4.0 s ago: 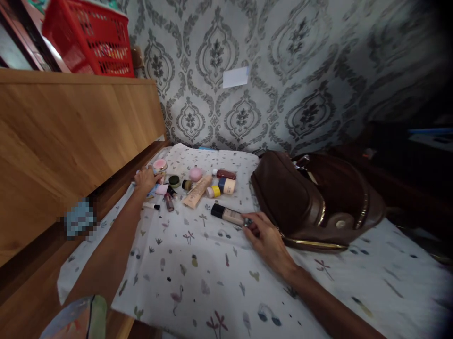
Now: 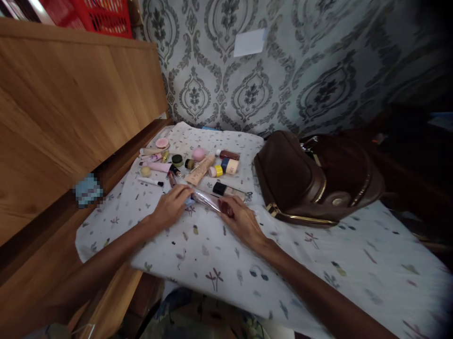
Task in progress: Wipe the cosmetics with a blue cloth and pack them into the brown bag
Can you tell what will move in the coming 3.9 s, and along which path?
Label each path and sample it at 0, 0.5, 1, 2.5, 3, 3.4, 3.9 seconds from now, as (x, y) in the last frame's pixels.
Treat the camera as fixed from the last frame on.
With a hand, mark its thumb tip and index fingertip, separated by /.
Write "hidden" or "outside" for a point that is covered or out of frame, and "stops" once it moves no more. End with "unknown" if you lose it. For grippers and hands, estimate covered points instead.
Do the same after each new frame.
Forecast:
blue cloth: (189, 201) (191, 203) (182, 188) (152, 175) (160, 179) (160, 179) (220, 206)
shiny metallic tube: (210, 202) (210, 202) (209, 197) (205, 195) (197, 191) stops
pale pink tube: (161, 168) (161, 168) (161, 168) (193, 173) (213, 209) (214, 211) hidden
left hand: (186, 199)/(196, 192) (194, 188)/(195, 189) (176, 169)/(180, 167) (185, 174)/(191, 166) (199, 209)/(201, 189) (159, 182)/(158, 182) (207, 216)/(220, 211)

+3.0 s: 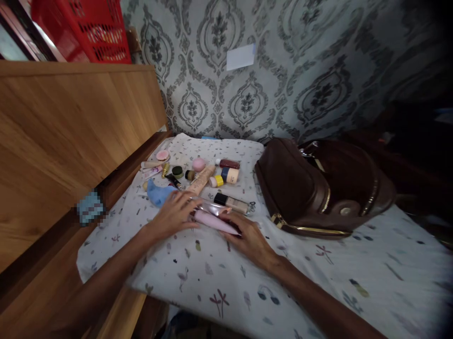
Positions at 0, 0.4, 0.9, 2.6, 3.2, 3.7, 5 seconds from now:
blue cloth: (159, 194) (159, 194) (220, 220) (243, 205) (241, 226) (226, 215) (223, 216)
pale pink tube: (214, 222) (216, 225) hidden (244, 189) (253, 210) (245, 219) (257, 208)
left hand: (199, 223)/(201, 202) (158, 196)/(158, 196) (208, 231)/(221, 225) (242, 206)/(239, 196) (237, 209)/(236, 210) (218, 192)/(223, 187) (216, 186)/(218, 182)
right hand: (221, 230)/(217, 217) (219, 234)/(218, 217) (223, 234)/(219, 209) (253, 202)/(241, 203) (248, 208)/(239, 200) (242, 219)/(232, 201) (279, 216)/(264, 205)

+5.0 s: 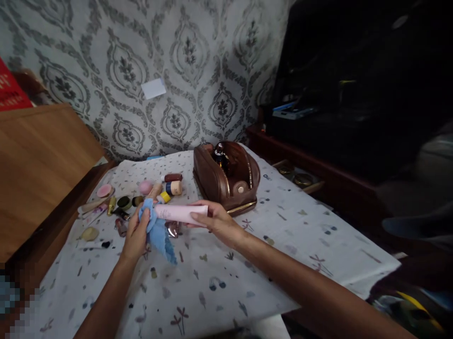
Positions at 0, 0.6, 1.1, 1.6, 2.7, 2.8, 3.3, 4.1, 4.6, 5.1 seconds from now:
blue cloth: (159, 233) (217, 164) (209, 165) (208, 167) (192, 198) (187, 204) (182, 215) (173, 213) (174, 190) (174, 191)
pale pink tube: (181, 214) (285, 148) (233, 147) hidden (215, 155) stops
left hand: (148, 207)/(155, 201) (214, 168)/(225, 163) (207, 173)/(217, 170) (206, 174)/(218, 169) (192, 188)/(194, 178) (187, 193)/(188, 185) (184, 207)/(183, 199) (170, 202)/(172, 196) (172, 195)/(174, 181) (173, 194)/(174, 184)
right hand: (190, 215)/(188, 209) (304, 141)/(292, 147) (234, 143)/(232, 146) (213, 159)/(209, 156) (235, 134)/(240, 144) (243, 142)/(252, 157) (214, 219)/(213, 224) (186, 219)/(179, 218) (189, 217)/(182, 217) (188, 211)/(185, 201)

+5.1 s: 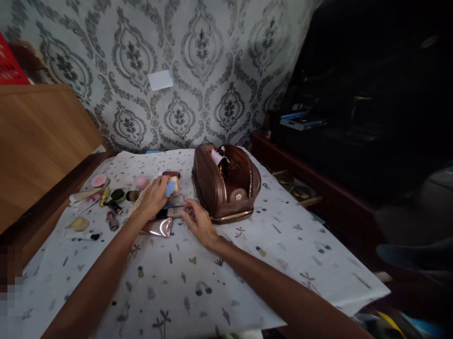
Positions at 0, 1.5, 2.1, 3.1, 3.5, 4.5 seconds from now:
blue cloth: (170, 189) (158, 219) (169, 229) (162, 222) stops
peach bottle with navy cap: (175, 184) (176, 226) (185, 222) (180, 218) (178, 215) (179, 214)
left hand: (169, 192)/(171, 182) (165, 211)/(172, 217) (184, 237)/(181, 210) (175, 228)/(173, 211) (174, 226)/(173, 211) (174, 223)/(175, 209)
right hand: (182, 212)/(180, 201) (166, 240)/(172, 212) (185, 210)/(179, 227) (181, 213)/(177, 215) (177, 224)/(179, 211) (176, 222)/(181, 209)

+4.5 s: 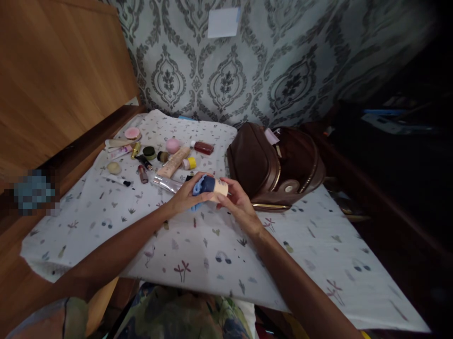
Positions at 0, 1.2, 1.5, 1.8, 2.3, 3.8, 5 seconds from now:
blue cloth: (197, 190) (197, 189) (203, 193) (193, 187) (201, 198) (203, 201) (278, 141)
peach bottle with navy cap: (214, 186) (215, 190) (216, 197) (208, 198) (216, 186) (218, 191) (364, 125)
left hand: (214, 194)/(213, 180) (213, 194)/(215, 179) (214, 191)/(218, 180) (208, 179)/(214, 183) (214, 190)/(210, 177) (220, 204)/(215, 180) (285, 139)/(292, 130)
right hand: (218, 194)/(220, 182) (220, 193)/(218, 187) (216, 196)/(215, 194) (206, 211)/(213, 191) (212, 197)/(220, 185) (218, 194)/(225, 185) (348, 132)/(383, 115)

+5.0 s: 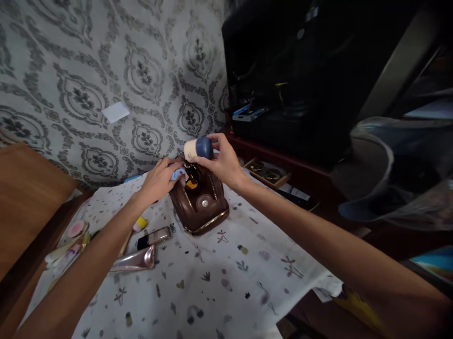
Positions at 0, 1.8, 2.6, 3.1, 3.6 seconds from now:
blue cloth: (178, 175) (146, 212) (172, 209) (156, 229) (150, 242)
left hand: (179, 173)/(183, 163) (152, 200)/(152, 196) (165, 209)/(181, 192) (163, 228)/(160, 213) (152, 243)/(153, 233)
right hand: (193, 158)/(204, 139) (180, 160)/(180, 162) (182, 175)/(172, 172) (174, 172)/(167, 171) (153, 248)/(144, 248)

